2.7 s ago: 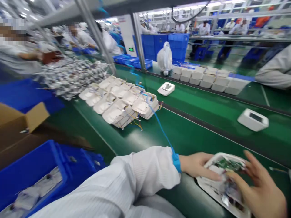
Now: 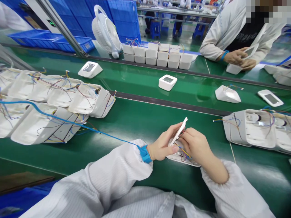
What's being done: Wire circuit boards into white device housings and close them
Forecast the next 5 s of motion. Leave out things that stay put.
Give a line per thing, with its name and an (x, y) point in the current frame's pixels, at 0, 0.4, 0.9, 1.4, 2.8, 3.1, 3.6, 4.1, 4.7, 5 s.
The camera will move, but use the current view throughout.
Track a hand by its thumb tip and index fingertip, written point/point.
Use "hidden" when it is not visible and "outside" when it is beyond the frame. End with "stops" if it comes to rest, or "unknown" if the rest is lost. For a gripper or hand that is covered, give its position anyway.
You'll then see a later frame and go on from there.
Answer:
white display cover with circuit board: (179, 132) (179, 131) (179, 131) (188, 138) (174, 147) (175, 149) (174, 145) (176, 128) (173, 139) (173, 136)
white base housing with wires: (183, 157) (183, 157) (183, 157) (190, 159) (180, 132) (181, 134) (179, 131) (179, 130) (175, 133) (174, 130)
left hand: (180, 151)/(186, 126) (179, 151)/(182, 123) (180, 150)/(182, 122) (185, 160)/(186, 126) (180, 136)/(178, 136) (181, 138)/(176, 139) (179, 135)/(177, 136) (169, 122)/(173, 122) (182, 145)/(176, 122) (181, 138)/(173, 121)
right hand: (180, 136)/(180, 140) (180, 137)/(179, 138) (185, 145)/(180, 147) (186, 140)/(184, 141) (188, 131)/(186, 123) (187, 131)/(186, 125) (189, 131)/(187, 122) (185, 131)/(184, 120) (180, 138)/(179, 127) (179, 134)/(177, 125)

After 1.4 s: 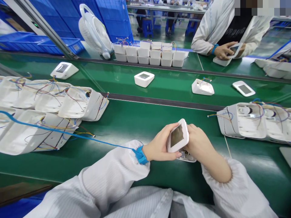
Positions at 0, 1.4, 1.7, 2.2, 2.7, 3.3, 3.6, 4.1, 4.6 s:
white display cover with circuit board: (178, 136) (163, 146) (164, 147) (163, 144) (166, 126) (162, 138) (163, 135) (178, 102) (159, 73)
white base housing with wires: (186, 156) (172, 131) (172, 133) (169, 130) (169, 129) (165, 132) (164, 129) (180, 105) (160, 77)
white display cover with circuit board: (244, 88) (244, 88) (244, 88) (244, 88) (244, 88) (244, 88) (244, 88) (244, 88) (183, 79)
left hand: (181, 157)/(180, 124) (175, 133)/(173, 134) (176, 136)/(172, 137) (173, 133)/(173, 134) (163, 121)/(168, 120) (177, 143)/(170, 120) (176, 136)/(168, 120) (167, 121)/(167, 122) (153, 104)/(153, 98)
right hand: (182, 137)/(180, 138) (183, 128)/(181, 121) (182, 128)/(181, 122) (184, 128)/(181, 120) (180, 129)/(179, 118) (176, 136)/(174, 126) (174, 132)/(172, 123) (193, 101)/(191, 106) (183, 88)/(189, 83)

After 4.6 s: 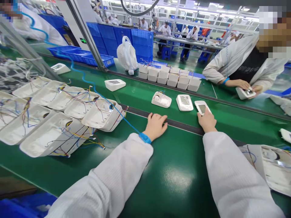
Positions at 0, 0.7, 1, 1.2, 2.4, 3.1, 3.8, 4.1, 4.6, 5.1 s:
white display cover with circuit board: (202, 108) (220, 150) (268, 168) (277, 174) (217, 188) (209, 180) (210, 183) (210, 184) (226, 209) hidden
white base housing with wires: (161, 100) (161, 104) (188, 153) (201, 189) (202, 198) stops
left hand: (167, 125)/(168, 119) (158, 106)/(155, 109) (174, 142)/(166, 144) (185, 174)/(179, 170) (185, 173)/(189, 155) (186, 177)/(190, 160) unknown
right hand: (197, 113)/(203, 109) (216, 149)/(210, 149) (224, 146)/(215, 145) (223, 145)/(214, 144) (194, 166)/(192, 168) (198, 161)/(195, 162) (191, 168)/(193, 174) (193, 166)/(193, 170) (195, 173)/(194, 157) (195, 171)/(194, 158)

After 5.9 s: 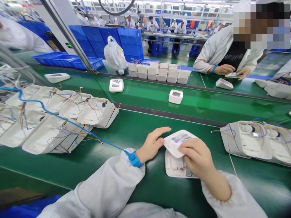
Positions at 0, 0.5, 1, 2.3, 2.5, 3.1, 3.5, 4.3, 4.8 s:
white display cover with circuit board: (180, 142) (171, 143) (171, 144) (174, 144) (174, 143) (172, 143) (174, 143) (185, 161) (185, 161)
left hand: (165, 143)/(172, 130) (175, 162)/(173, 132) (174, 165)/(173, 134) (175, 160)/(179, 138) (174, 159)/(179, 138) (172, 156)/(177, 137) (173, 159)/(177, 137) (177, 172)/(191, 153) (178, 177)/(190, 155)
right hand: (184, 151)/(179, 154) (183, 148)/(182, 150) (182, 149)/(181, 152) (177, 148)/(177, 152) (176, 148)/(178, 151) (177, 166)/(178, 162) (182, 160)/(181, 164) (184, 152)/(182, 153) (187, 140)/(183, 138)

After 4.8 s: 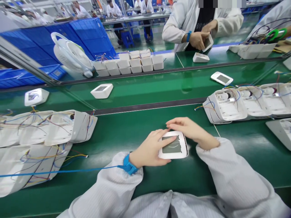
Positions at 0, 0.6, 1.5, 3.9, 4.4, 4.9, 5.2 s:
white display cover with circuit board: (173, 145) (170, 145) (144, 148) (72, 194) (53, 207) (122, 132) (136, 116)
white base housing with wires: (180, 151) (175, 151) (159, 133) (120, 154) (104, 164) (133, 129) (142, 118)
left hand: (170, 161)/(176, 138) (173, 161)/(172, 132) (160, 138)/(161, 137) (164, 143)/(154, 131) (164, 142)/(154, 130) (161, 140)/(146, 118) (161, 137)/(158, 124)

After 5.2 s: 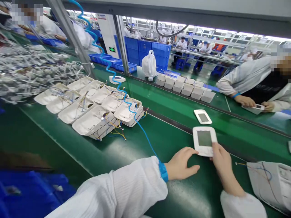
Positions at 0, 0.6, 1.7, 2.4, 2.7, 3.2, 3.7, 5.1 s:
white display cover with circuit board: (205, 140) (186, 100) stops
white base housing with wires: (205, 144) (186, 102) stops
white display cover with circuit board: (203, 117) (201, 111) (216, 160) (208, 155) (199, 150) (206, 155) (206, 155) (221, 166)
white base housing with wires: hidden hidden outside outside outside outside (220, 181) (215, 185)
left hand: (199, 168)/(200, 154) (197, 163)/(200, 159) (193, 150)/(199, 152) (195, 154)/(196, 150) (193, 153)/(192, 147) (197, 160)/(196, 150) (193, 158)/(197, 150) (199, 173)/(201, 159)
right hand: (213, 142)/(207, 146) (201, 117)/(200, 118) outside outside (242, 196)/(239, 191) outside (205, 181)/(203, 172) (209, 166)/(209, 175)

